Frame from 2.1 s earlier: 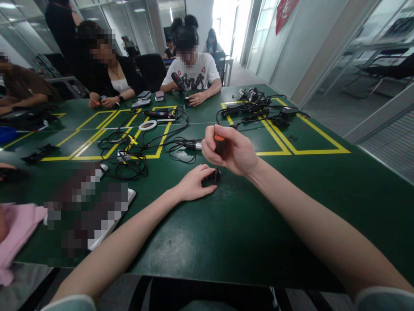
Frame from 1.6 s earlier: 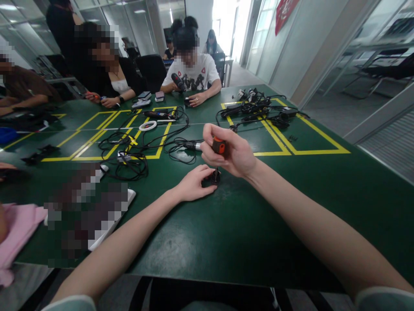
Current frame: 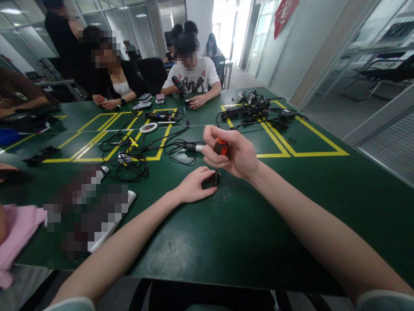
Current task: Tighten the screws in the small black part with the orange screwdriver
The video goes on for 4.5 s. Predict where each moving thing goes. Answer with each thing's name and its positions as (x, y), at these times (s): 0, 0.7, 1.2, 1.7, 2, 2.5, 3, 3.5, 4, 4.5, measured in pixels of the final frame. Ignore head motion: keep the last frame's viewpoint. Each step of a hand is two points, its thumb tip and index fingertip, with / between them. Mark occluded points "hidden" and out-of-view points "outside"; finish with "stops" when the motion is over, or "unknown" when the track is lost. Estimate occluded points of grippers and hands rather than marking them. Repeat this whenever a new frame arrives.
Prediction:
right hand: (208, 131)/(215, 147) (208, 132)/(215, 146) (208, 129)/(216, 148) (212, 117)/(218, 148) (209, 123)/(215, 144) (207, 130)/(213, 146) (209, 128)/(215, 143) (211, 129)/(220, 147) (206, 130)/(215, 150) (207, 125)/(216, 150)

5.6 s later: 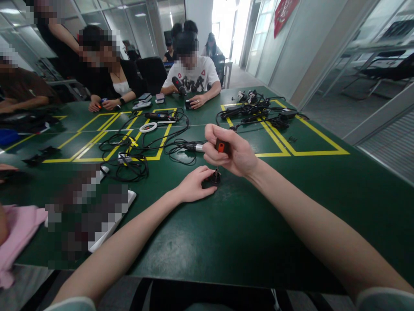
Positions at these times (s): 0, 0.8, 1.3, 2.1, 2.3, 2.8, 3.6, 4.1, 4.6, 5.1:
right hand: (209, 127)/(216, 144) (209, 125)/(213, 148) (208, 128)/(211, 151) (210, 124)/(213, 146) (212, 112)/(217, 151) (212, 116)/(215, 148) (201, 133)/(213, 153) (210, 151)/(213, 151) (209, 150)/(217, 149) (209, 147)/(214, 145)

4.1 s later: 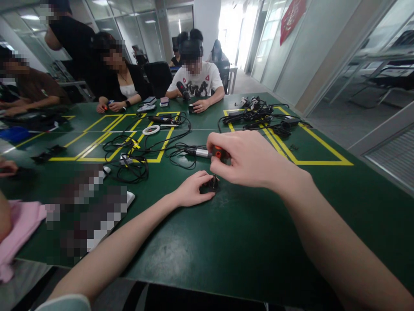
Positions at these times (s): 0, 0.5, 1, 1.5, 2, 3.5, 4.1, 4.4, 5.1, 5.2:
right hand: (208, 158)/(212, 157) (207, 156)/(216, 155) (207, 153)/(213, 151) (212, 151)/(212, 149) (211, 152)/(212, 150) (211, 152)/(213, 150) (207, 149)/(215, 154) stops

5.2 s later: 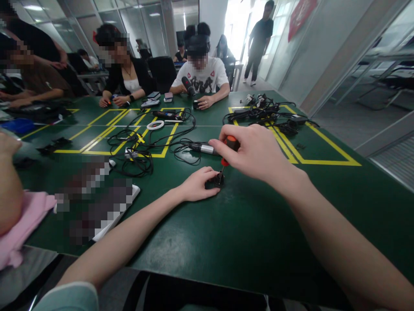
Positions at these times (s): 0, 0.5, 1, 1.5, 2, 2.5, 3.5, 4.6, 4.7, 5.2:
right hand: (212, 143)/(222, 149) (214, 140)/(222, 147) (211, 143)/(206, 148) (221, 143)/(228, 150) (223, 128)/(230, 144) (222, 122)/(229, 145) (218, 132)/(225, 148) (218, 130)/(225, 150) (217, 126)/(225, 152) (217, 126)/(222, 148)

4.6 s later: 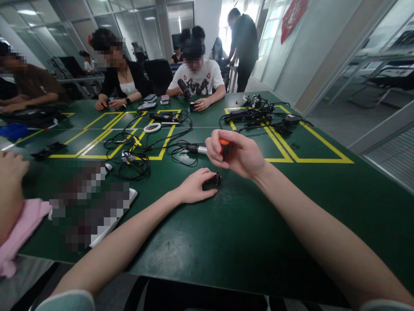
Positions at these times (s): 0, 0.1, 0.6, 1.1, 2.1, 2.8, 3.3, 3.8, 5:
right hand: (213, 132)/(221, 152) (212, 128)/(221, 154) (212, 128)/(218, 150) (214, 131)/(219, 150) (217, 128)/(219, 150) (215, 133)/(218, 147) (214, 127)/(216, 149) (217, 118)/(220, 153) (212, 122)/(219, 155)

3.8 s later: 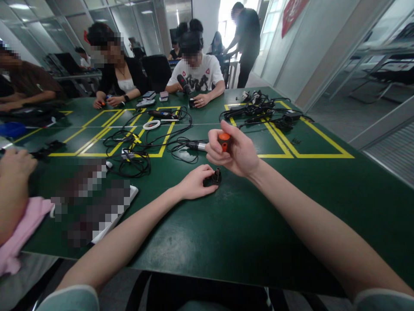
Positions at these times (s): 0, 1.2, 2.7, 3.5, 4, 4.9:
orange and black screwdriver: (224, 143) (222, 142) (220, 142) (221, 144) (220, 151) (227, 145)
right hand: (218, 113)/(221, 149) (213, 117)/(220, 150) (215, 118)/(218, 145) (218, 115)/(216, 150) (210, 128)/(212, 151) (217, 147)/(217, 147)

